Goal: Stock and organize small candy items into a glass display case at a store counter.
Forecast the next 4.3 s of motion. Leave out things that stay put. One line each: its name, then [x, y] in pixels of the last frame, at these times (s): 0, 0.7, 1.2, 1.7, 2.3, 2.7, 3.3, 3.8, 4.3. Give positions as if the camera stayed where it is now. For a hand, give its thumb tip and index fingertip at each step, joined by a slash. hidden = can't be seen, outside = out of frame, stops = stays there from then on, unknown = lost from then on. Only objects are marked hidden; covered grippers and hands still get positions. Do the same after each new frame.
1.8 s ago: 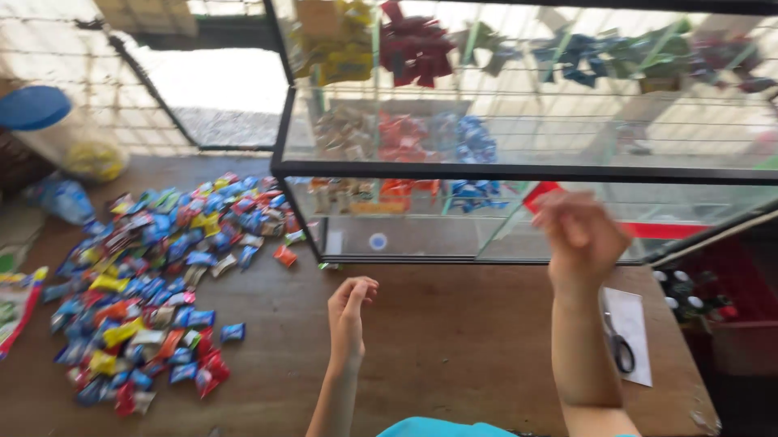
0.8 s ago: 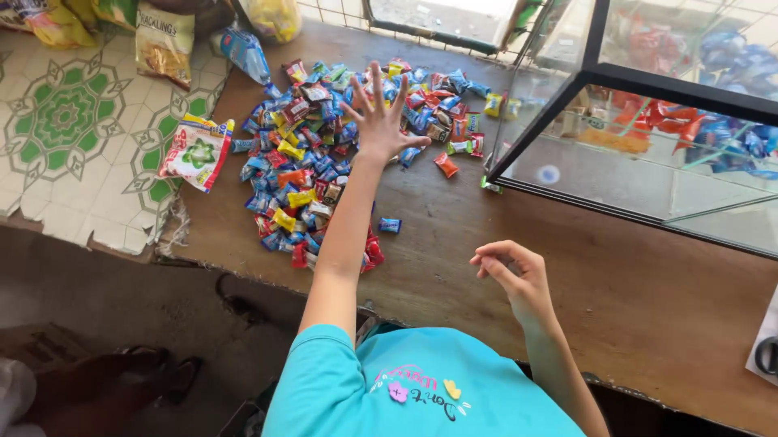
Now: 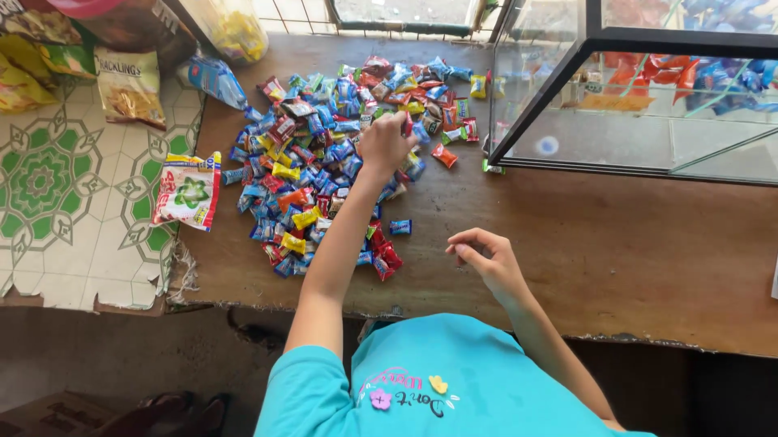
handful of assorted wrapped candies: [395, 130] [479, 212] [569, 219] [708, 232] [758, 234] [757, 223] outside outside outside
dark blue wrapped candy: hidden hidden hidden hidden hidden hidden [697, 190] [763, 147] hidden
left hand: [415, 138]/[403, 128] [490, 206]/[482, 204] [575, 213]/[565, 212] [704, 239]/[688, 230] [759, 244]/[763, 218] [723, 208]/[764, 184] [678, 193]/[687, 180] [752, 160]/[771, 152] outside
right hand: [460, 250]/[451, 245] [520, 227]/[510, 197] [588, 226]/[575, 210] [705, 206]/[651, 215] [740, 200]/[699, 202] [743, 193]/[696, 195] outside outside/[773, 209] outside/[755, 204]

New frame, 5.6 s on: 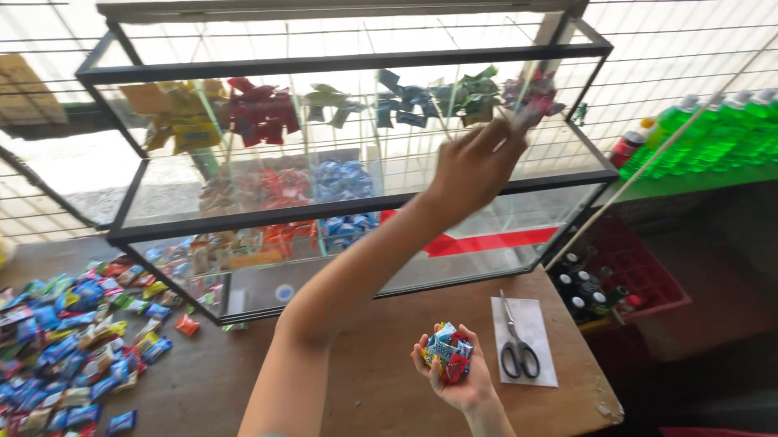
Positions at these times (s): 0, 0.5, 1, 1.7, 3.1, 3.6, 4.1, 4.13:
handful of assorted wrapped candies: [447, 353] [471, 345] [438, 352] [406, 337] [405, 354] [410, 353] [412, 347] [413, 347]
few red and blue wrapped candies: hidden hidden hidden [390, 305] [326, 280] hidden hidden hidden
left hand: [518, 144]/[522, 136] [555, 248]/[569, 223] [439, 343]/[455, 332] [384, 289]/[383, 279] [313, 226]/[330, 228] unknown
right hand: [459, 328]/[440, 327] [487, 322]/[467, 319] [443, 308]/[428, 312] [420, 311]/[391, 322] [412, 331]/[398, 333] [416, 330]/[403, 332] stops

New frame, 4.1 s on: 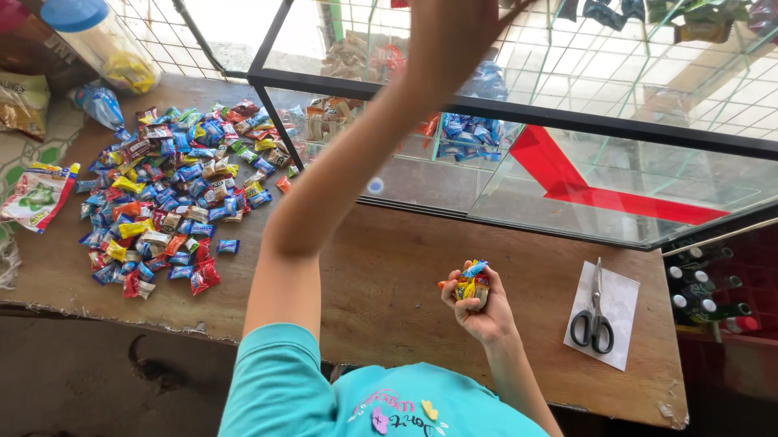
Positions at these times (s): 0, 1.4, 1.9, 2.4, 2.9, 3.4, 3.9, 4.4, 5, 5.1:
handful of assorted wrapped candies: [472, 283] [469, 292] [504, 286] [487, 265] [477, 268] [482, 269] [474, 274] [469, 268] [498, 256] [504, 257]
blue and white wrapped candy: [475, 268] [474, 276] [512, 271] [485, 246] [465, 255] [455, 255] stops
left hand: [506, 8]/[494, 2] outside [667, 97]/[681, 36] [493, 291]/[494, 277] [473, 296]/[481, 281] [474, 301]/[479, 295] [434, 257]/[432, 241] [414, 243]/[412, 230] [423, 244]/[424, 245] [441, 245]/[438, 249]
right hand: [483, 266]/[471, 264] [484, 275]/[473, 273] [523, 271]/[510, 264] [499, 255]/[487, 258] [484, 259]/[474, 260] [490, 257]/[476, 256] [489, 254]/[478, 258] [457, 259]/[451, 253] [486, 246]/[485, 246] [497, 246]/[493, 246]

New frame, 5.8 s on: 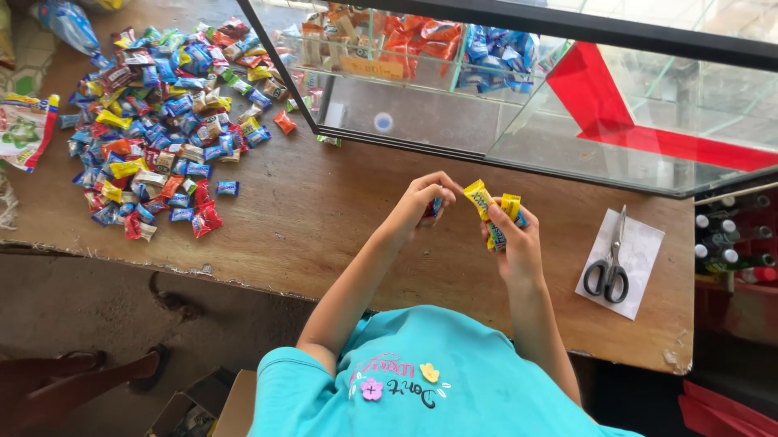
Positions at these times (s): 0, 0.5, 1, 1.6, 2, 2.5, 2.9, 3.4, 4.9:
handful of assorted wrapped candies: [503, 221] [482, 238] [428, 221] [395, 122] [345, 101] [348, 24] outside outside [398, 102]
blue and white wrapped candy: [435, 206] [411, 208] hidden hidden hidden hidden hidden hidden hidden
yellow wrapped candy: [479, 198] [452, 220] hidden hidden hidden hidden hidden hidden hidden
yellow wrapped candy: hidden hidden hidden [367, 103] outside hidden hidden hidden hidden
yellow wrapped candy: hidden hidden hidden hidden [327, 83] outside outside hidden hidden
light blue wrapped candy: hidden hidden hidden [417, 127] [372, 100] [380, 15] outside outside [421, 95]
left hand: [452, 194]/[453, 188] [440, 215]/[431, 219] unknown
right hand: [495, 208]/[489, 204] [468, 231]/[465, 226] [436, 202]/[417, 202] [380, 114]/[391, 108] [334, 73]/[344, 66] outside outside outside [405, 67]/[397, 70]

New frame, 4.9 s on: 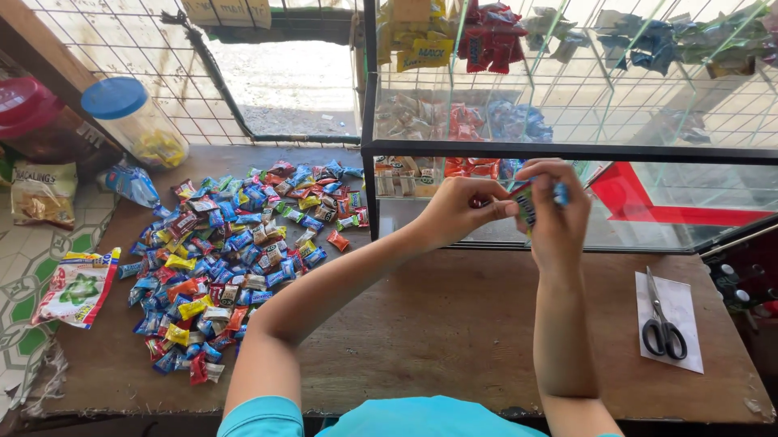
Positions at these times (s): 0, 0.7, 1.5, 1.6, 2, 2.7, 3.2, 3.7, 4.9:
handful of assorted wrapped candies: [537, 200] [483, 241] hidden hidden hidden hidden hidden hidden hidden
blue and white wrapped candy: hidden hidden [496, 230] [517, 209] [508, 228] [493, 262] [467, 289] [457, 291] [359, 187]
green wrapped candy: [524, 203] [449, 205] [533, 194] [550, 163] hidden hidden hidden hidden hidden
light blue wrapped candy: [560, 193] [485, 225] [580, 217] [600, 221] [635, 227] [583, 201] hidden hidden hidden
yellow wrapped candy: hidden [484, 259] [585, 271] [606, 274] [644, 278] [587, 237] [547, 208] [519, 207] hidden
left hand: [514, 212]/[512, 200] [436, 210]/[435, 218] [513, 194]/[514, 209] [536, 171]/[535, 190] [610, 137]/[610, 130] [507, 238]/[511, 241] [459, 270]/[471, 274] [448, 275]/[461, 277] [353, 194]/[341, 175]
right hand: [544, 174]/[530, 176] [504, 210]/[485, 241] [589, 224]/[573, 211] [609, 228]/[593, 215] [645, 234]/[628, 223] [596, 209]/[594, 198] [545, 217]/[558, 193] [523, 209]/[533, 199] [373, 130]/[367, 104]

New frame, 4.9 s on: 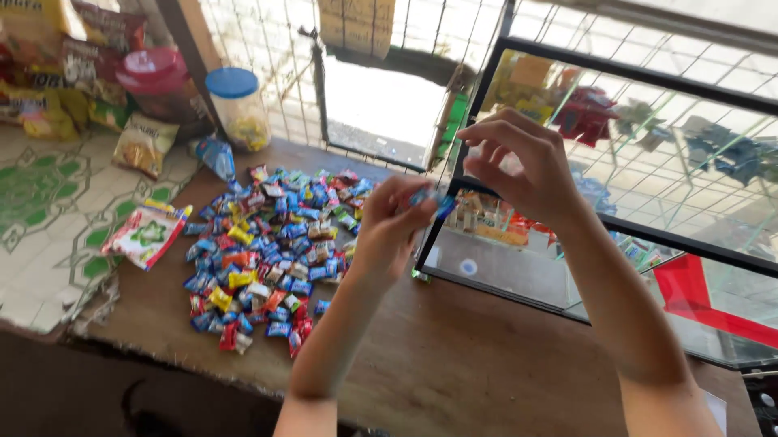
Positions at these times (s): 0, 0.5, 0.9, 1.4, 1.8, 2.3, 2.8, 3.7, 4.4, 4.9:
blue and white wrapped candy: [435, 204] [550, 206] [585, 236] hidden hidden hidden hidden hidden hidden hidden
red wrapped candy: hidden [466, 253] [477, 274] [517, 280] [614, 191] hidden hidden hidden hidden hidden
brown and cream wrapped candy: hidden hidden [455, 284] [463, 281] [469, 278] [477, 274] [483, 263] hidden hidden hidden
small handful of mixed wrapped candies: hidden hidden hidden hidden hidden hidden hidden [392, 221] [392, 221] [370, 232]
left hand: [429, 208]/[422, 190] [477, 238]/[473, 230] [466, 276]/[490, 245] [506, 281]/[505, 257] [471, 264]/[472, 269] [482, 282]/[476, 242] [479, 265]/[476, 255] [405, 240]/[391, 215] [411, 223]/[403, 212] [369, 215]/[365, 216]
right hand: [466, 160]/[467, 138] [570, 210]/[583, 204] [581, 249]/[577, 243] [515, 289]/[523, 270] [630, 205]/[631, 203] [595, 119]/[607, 102] [493, 272]/[492, 249] [492, 244]/[491, 239] [408, 345]/[402, 339] [438, 330]/[432, 327]

